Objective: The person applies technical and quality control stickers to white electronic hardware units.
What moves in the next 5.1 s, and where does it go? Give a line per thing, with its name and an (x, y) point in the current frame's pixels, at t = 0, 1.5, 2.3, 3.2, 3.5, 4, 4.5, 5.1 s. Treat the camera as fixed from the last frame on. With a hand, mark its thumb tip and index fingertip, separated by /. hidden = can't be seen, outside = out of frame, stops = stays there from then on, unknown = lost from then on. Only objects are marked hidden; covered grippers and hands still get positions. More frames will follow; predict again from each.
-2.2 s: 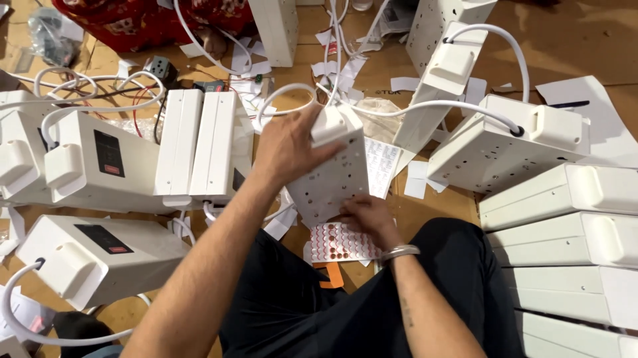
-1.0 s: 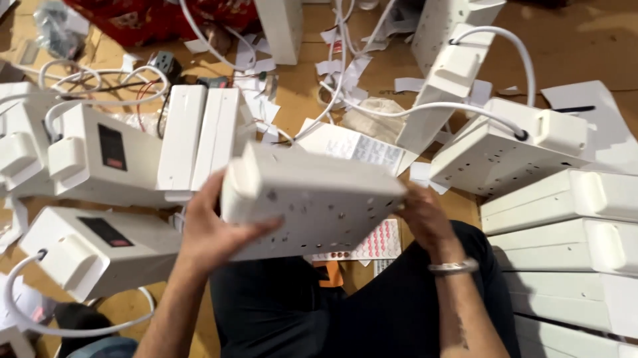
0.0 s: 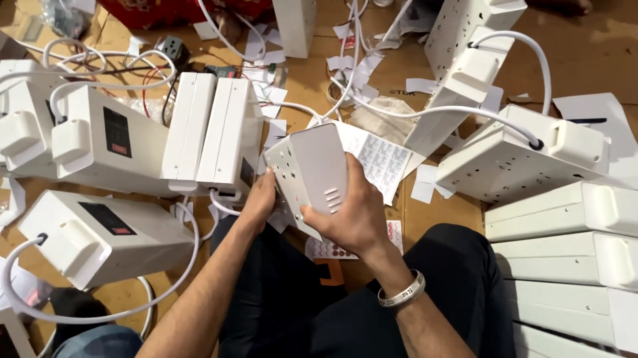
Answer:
white electronic unit with cable: (309, 179) (316, 170) (315, 166) (317, 168) (318, 166) (309, 165) (306, 163) (320, 167)
orange notched template card: (331, 271) (320, 278) (305, 126) (302, 124) (298, 122) (296, 122) (293, 118) (312, 122)
sheet of silver technical labels: (374, 161) (374, 161) (374, 161) (374, 161) (374, 161) (374, 161) (356, 113) (334, 91)
left hand: (269, 171)/(285, 178) (317, 134)/(296, 110) (273, 118)/(289, 124) (293, 128)/(289, 123) (309, 117)/(308, 111) (296, 118)/(299, 113) (294, 115)/(298, 110) (312, 119)/(315, 114)
right hand: (307, 210)/(344, 154) (323, 267)/(318, 257) (315, 130)/(329, 103) (315, 116)/(318, 117) (318, 113)/(320, 115) (394, 190)/(397, 191) (394, 153)/(398, 145) (373, 90)/(370, 83)

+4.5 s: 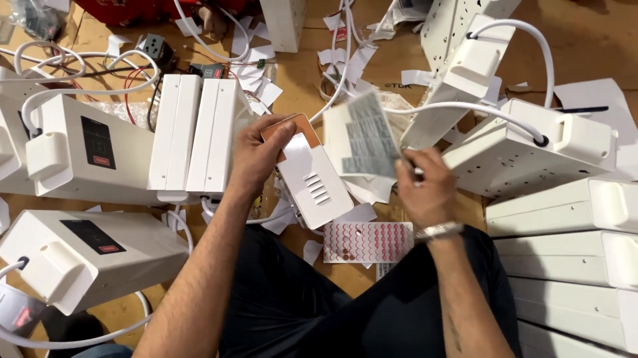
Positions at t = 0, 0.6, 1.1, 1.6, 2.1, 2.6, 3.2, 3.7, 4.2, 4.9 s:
white electronic unit with cable: (307, 176) (322, 180) (320, 178) (322, 178) (322, 179) (321, 177) (321, 178) (321, 180) (319, 180) (327, 210)
orange notched template card: (292, 129) (311, 133) (311, 132) (312, 132) (311, 131) (312, 130) (312, 131) (313, 132) (310, 132) (321, 160)
sheet of silver technical labels: (361, 137) (343, 113) (335, 112) (339, 112) (332, 110) (350, 105) (387, 148) (409, 194) stops
small silver technical sticker: hidden hidden hidden hidden hidden (391, 69) (447, 112) (437, 189) (385, 188) (365, 188)
left hand: (293, 126)/(297, 120) (312, 131)/(315, 124) (314, 129)/(317, 125) (314, 129)/(317, 124) (314, 129)/(316, 124) (314, 128)/(317, 123) (314, 130)/(314, 123) (314, 132)/(312, 127) (311, 132)/(312, 127) (323, 159)/(324, 151)
right hand: (400, 162)/(404, 153) (376, 97)/(373, 90) (345, 92)/(333, 77) (341, 90)/(329, 78) (343, 90)/(333, 81) (402, 64)/(407, 55) (413, 150)/(453, 125) (455, 201)/(462, 190) (397, 194)/(407, 177) (373, 192)/(376, 174)

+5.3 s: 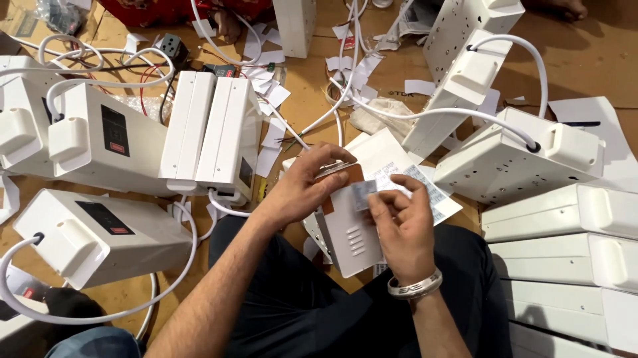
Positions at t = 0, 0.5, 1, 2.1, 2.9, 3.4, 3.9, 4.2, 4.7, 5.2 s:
white electronic unit with cable: (344, 221) (343, 216) (339, 217) (336, 216) (336, 216) (337, 216) (338, 219) (330, 209) (327, 201) (324, 199)
orange notched template card: (341, 177) (338, 172) (334, 173) (326, 171) (326, 171) (328, 172) (333, 175) (326, 170) (311, 132) (329, 126)
small silver technical sticker: (365, 194) (367, 167) (364, 166) (331, 194) (333, 194) (334, 194) (337, 197) (332, 189) (335, 189) (335, 185)
left hand: (344, 176)/(350, 161) (337, 171)/(347, 154) (341, 172)/(349, 156) (334, 169)/(342, 156) (337, 171)/(344, 157) (338, 171)/(344, 157) (341, 172)/(347, 159) (332, 172)/(335, 154) (313, 151)/(310, 150) (322, 127)/(330, 136)
right hand: (371, 199)/(389, 178) (357, 183)/(385, 158) (352, 180)/(382, 158) (340, 194)/(360, 171) (342, 193)/(365, 172) (342, 192)/(366, 171) (339, 192)/(365, 166) (327, 242)/(369, 188) (321, 243)/(367, 190) (295, 243)/(327, 179)

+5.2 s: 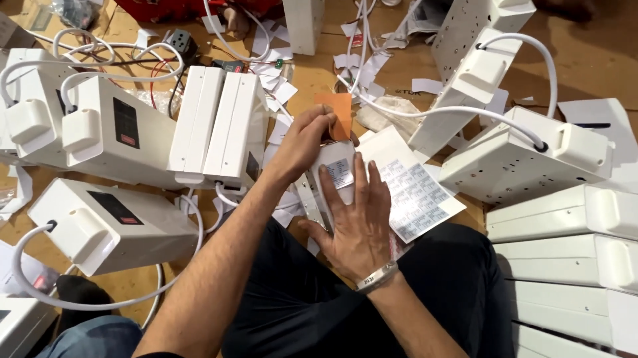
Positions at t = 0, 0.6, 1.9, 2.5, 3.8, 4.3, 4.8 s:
white electronic unit with cable: (329, 187) (326, 186) (331, 182) (290, 248) hidden hidden (315, 260)
white electronic unit with cable: (110, 225) (110, 225) (110, 225) (110, 225) (110, 225) (114, 215) (148, 290)
orange notched template card: (336, 114) (318, 111) (309, 250) (357, 261) stops
small silver technical sticker: (340, 173) (330, 169) (344, 159) (281, 282) hidden hidden hidden
left hand: (328, 116)/(336, 126) (319, 112)/(324, 122) (303, 246)/(304, 249) (280, 205)/(271, 213) (198, 207)/(191, 197) (87, 182)/(66, 201) (162, 282)/(129, 232)
right hand: (300, 228)/(333, 166) (310, 224)/(337, 168) (339, 222)/(371, 186) (313, 316)/(331, 263) unknown

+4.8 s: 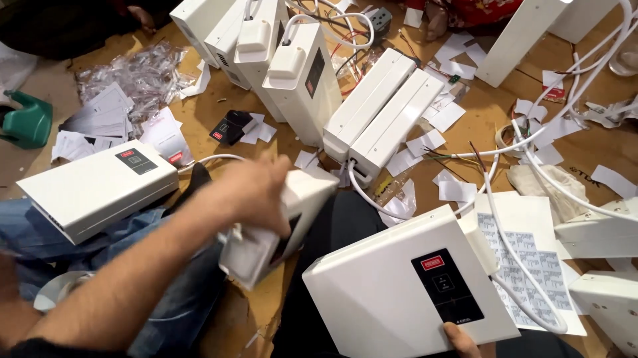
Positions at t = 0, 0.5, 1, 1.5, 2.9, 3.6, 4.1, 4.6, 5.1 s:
white electronic unit with cable: (409, 286) (399, 281) (403, 283) (405, 282) (258, 191) (252, 177) stops
white electronic unit with cable: (274, 227) (264, 211) (245, 135) (252, 112) (250, 91) stops
left hand: (286, 227)/(280, 171) (276, 187)/(269, 163) (234, 91)/(219, 98) (237, 64)/(208, 68) (259, 137)/(246, 139) (258, 143)/(253, 126) outside outside (298, 72)/(288, 36)
right hand: outside/(424, 304) (439, 318)/(445, 284) (446, 326)/(456, 299) (439, 325)/(455, 295) (247, 221)/(296, 197) (234, 217)/(289, 183) (360, 300)/(360, 276) (404, 286)/(403, 268) (408, 288)/(409, 268)

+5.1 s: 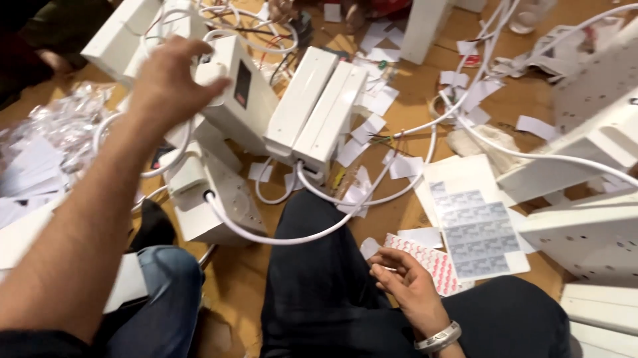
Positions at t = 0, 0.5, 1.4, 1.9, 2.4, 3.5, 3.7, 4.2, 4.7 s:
white electronic unit with cable: (427, 28) (427, 28) (427, 28) (427, 28) outside (442, 1) outside (439, 1) (439, 1)
left hand: (227, 86)/(210, 53) (351, 221)/(350, 218) (374, 165)/(369, 141) (425, 170)/(421, 169) (431, 158)/(429, 159) (433, 168)/(431, 164) (431, 170)/(430, 165) (432, 165)/(430, 162) (429, 174)/(424, 172)
right hand: (380, 270)/(379, 252) (389, 266)/(394, 250) (383, 261)/(389, 246) (421, 105)/(437, 88) outside outside outside (438, 102)/(446, 98) (475, 242)/(477, 236)

